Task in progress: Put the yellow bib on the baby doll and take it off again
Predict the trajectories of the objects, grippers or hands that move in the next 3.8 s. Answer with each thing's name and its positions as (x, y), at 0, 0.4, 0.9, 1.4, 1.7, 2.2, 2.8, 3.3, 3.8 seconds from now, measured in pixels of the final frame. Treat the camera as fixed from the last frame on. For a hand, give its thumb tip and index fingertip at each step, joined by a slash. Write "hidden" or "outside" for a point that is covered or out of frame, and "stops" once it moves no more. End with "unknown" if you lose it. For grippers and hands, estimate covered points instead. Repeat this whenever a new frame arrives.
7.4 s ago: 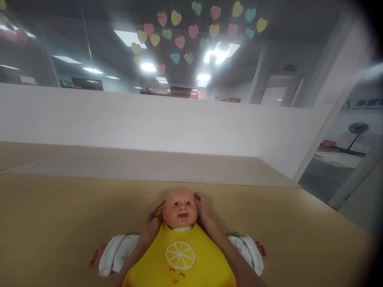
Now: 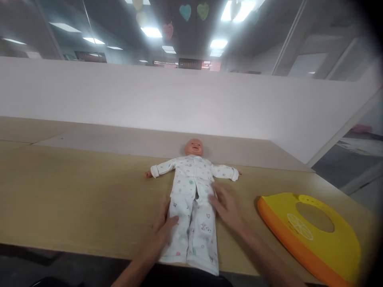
left hand: (171, 217)/(166, 198) (165, 248)/(165, 228) (179, 254)/(184, 248) outside/(192, 284) (186, 278)/(194, 257) (189, 285)/(193, 261) (193, 276)/(197, 255) (193, 261)/(198, 242) (193, 266)/(198, 250)
right hand: (212, 196)/(211, 186) (210, 260)/(216, 232) (232, 264)/(226, 258) outside outside/(204, 265) outside/(201, 259) (204, 275)/(197, 250) (211, 279)/(198, 256) (207, 277)/(194, 255)

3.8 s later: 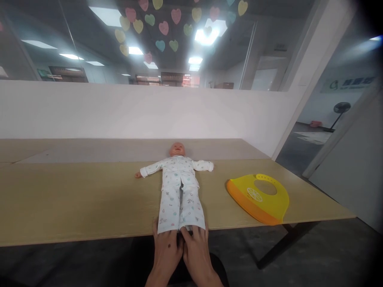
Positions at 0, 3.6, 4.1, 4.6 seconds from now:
yellow bib with orange pocket: (259, 198) (249, 209) (248, 208) (249, 205)
right hand: (189, 238)/(179, 225) (247, 178)/(250, 179) (246, 178)/(248, 179) (251, 182)/(255, 183)

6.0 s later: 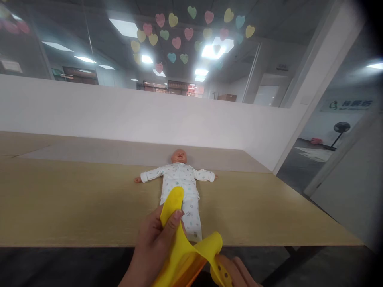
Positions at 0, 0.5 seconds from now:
yellow bib with orange pocket: (186, 259) (193, 255)
left hand: (182, 212)/(178, 231) (183, 203)/(177, 217)

